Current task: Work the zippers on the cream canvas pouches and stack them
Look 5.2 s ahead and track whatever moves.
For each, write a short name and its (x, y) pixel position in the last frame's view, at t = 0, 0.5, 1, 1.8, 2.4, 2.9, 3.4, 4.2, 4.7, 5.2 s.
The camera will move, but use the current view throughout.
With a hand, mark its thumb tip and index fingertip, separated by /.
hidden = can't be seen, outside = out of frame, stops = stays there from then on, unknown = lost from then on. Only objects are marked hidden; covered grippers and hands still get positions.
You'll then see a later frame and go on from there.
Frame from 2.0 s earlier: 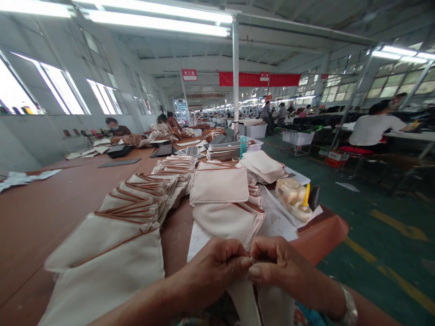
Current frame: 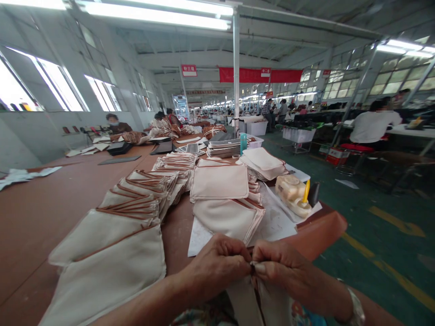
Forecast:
cream canvas pouch with brown zipper: (258, 302) (260, 305) (258, 313) (265, 307) (257, 304) (235, 259) (254, 149) (258, 162) stops
cream canvas pouch with brown zipper: (220, 182) (220, 182) (220, 182) (220, 182) (220, 182) (220, 182) (220, 182) (208, 173) (179, 236) (175, 233)
cream canvas pouch with brown zipper: hidden hidden hidden hidden hidden hidden hidden hidden (208, 234) (196, 230)
left hand: (246, 274)/(249, 280) (256, 278)/(252, 279) (254, 288)/(250, 288) (267, 284)/(247, 294) (252, 267)/(253, 300) (230, 226)/(227, 240) (216, 176)/(216, 170) (216, 154)/(217, 152) (195, 194)/(204, 188) (192, 192)/(200, 186)
right hand: (255, 270)/(264, 281) (255, 264)/(259, 272) (266, 285)/(259, 295) (270, 278)/(279, 295) (266, 277)/(280, 292) (247, 248)/(233, 230) (271, 137)/(273, 135) (225, 224)/(219, 217) (225, 193)/(217, 187) (201, 206)/(192, 200)

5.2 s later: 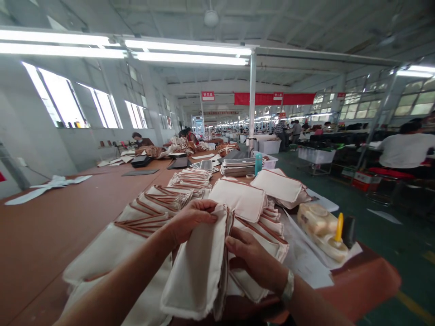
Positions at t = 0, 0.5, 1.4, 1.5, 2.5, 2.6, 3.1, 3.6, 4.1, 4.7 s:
cream canvas pouch with brown zipper: (196, 264) (209, 220) outside outside outside outside outside outside outside outside
cream canvas pouch with brown zipper: (222, 267) (233, 225) (247, 234) stops
left hand: (217, 219)/(224, 212) (224, 190)/(226, 181) (266, 301)/(264, 301) (263, 300)/(262, 299) (268, 300)/(264, 307) (269, 302)/(264, 308) (266, 302)/(263, 312) (274, 319)/outside outside outside
right hand: (227, 238)/(217, 228) (236, 188)/(225, 197) (274, 292)/(261, 284) (271, 289)/(262, 285) (267, 284)/(273, 304) (269, 285)/(275, 304) (267, 301)/(272, 310) (278, 312)/(277, 318) outside outside

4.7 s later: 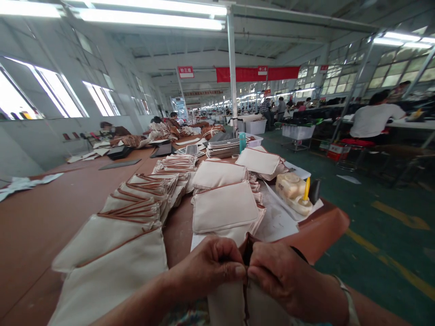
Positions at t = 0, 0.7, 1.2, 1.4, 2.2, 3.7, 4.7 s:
cream canvas pouch with brown zipper: (245, 299) (216, 292) (232, 301) (236, 287) (238, 287) (248, 295) (251, 298)
left hand: (249, 275)/(239, 279) (233, 265)/(221, 261) (249, 279)/(244, 273) (225, 266)/(228, 264) (241, 273)/(246, 274) (236, 266)/(236, 268) (251, 267)/(244, 266)
right hand: (251, 269)/(258, 280) (257, 271)/(271, 270) (248, 284)/(240, 269) (243, 273)/(265, 263) (245, 255)/(248, 265) (244, 264)/(250, 272) (250, 260)/(253, 271)

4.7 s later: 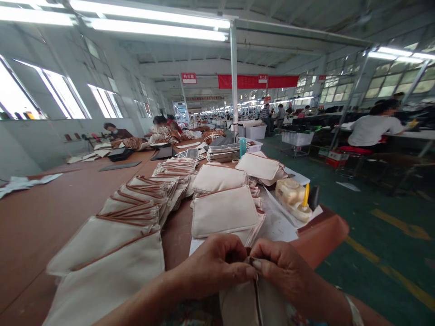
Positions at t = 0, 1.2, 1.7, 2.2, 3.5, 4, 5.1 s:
cream canvas pouch with brown zipper: (253, 303) (254, 308) (251, 312) (264, 305) (269, 312) (261, 313) (253, 292)
left hand: (253, 271)/(245, 271) (259, 279)/(249, 287) (257, 280)/(246, 293) (245, 286)/(250, 280) (236, 283)/(247, 290) (251, 273)/(252, 292) (248, 283)/(247, 279)
right hand: (251, 265)/(254, 276) (274, 263)/(266, 272) (263, 282)/(268, 295) (264, 275)/(261, 293) (258, 278)/(259, 294) (261, 281)/(264, 296) (273, 261)/(265, 267)

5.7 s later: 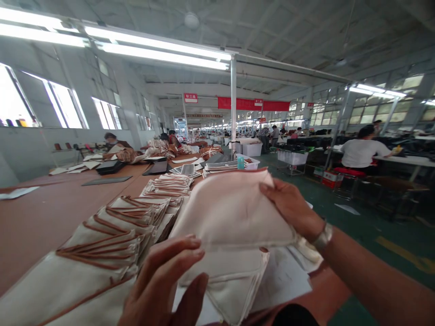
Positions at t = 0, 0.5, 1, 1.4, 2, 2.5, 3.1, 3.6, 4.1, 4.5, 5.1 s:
cream canvas pouch with brown zipper: (235, 210) (256, 186) stops
cream canvas pouch with brown zipper: (228, 261) (223, 245) (221, 251) outside outside outside outside outside outside outside outside
left hand: (195, 271)/(199, 250) (237, 225)/(235, 217) (211, 234)/(208, 238) outside outside outside outside outside outside outside outside
right hand: (259, 187)/(255, 187) (261, 199)/(263, 197) (249, 216)/(246, 216) (224, 257)/(217, 250) outside outside outside outside outside outside outside

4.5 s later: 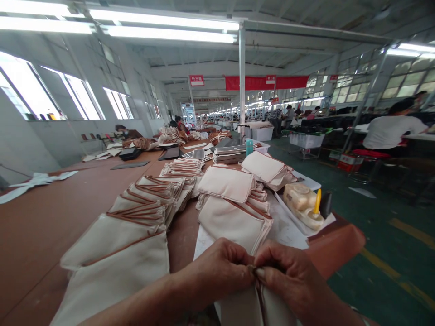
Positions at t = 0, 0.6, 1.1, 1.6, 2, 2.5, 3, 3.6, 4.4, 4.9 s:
cream canvas pouch with brown zipper: (256, 305) (251, 325) outside outside (269, 324) (248, 324) (244, 297) (251, 302) (263, 299) (266, 313)
left hand: (256, 283)/(249, 287) (269, 305)/(262, 311) (270, 304)/(266, 312) (273, 319)/(269, 307) (273, 292)/(251, 308) (258, 309)/(238, 296) (234, 301)/(236, 283) (257, 286)/(245, 294) (257, 276)/(249, 285) (252, 283)/(256, 290)
right hand: (258, 271)/(258, 278) (272, 309)/(268, 316) (277, 297)/(288, 321) (278, 295)/(291, 314) (276, 292)/(286, 308) (277, 293)/(279, 294) (273, 280)/(266, 275) (257, 271)/(263, 287) (256, 271)/(263, 278) (263, 276)/(261, 280)

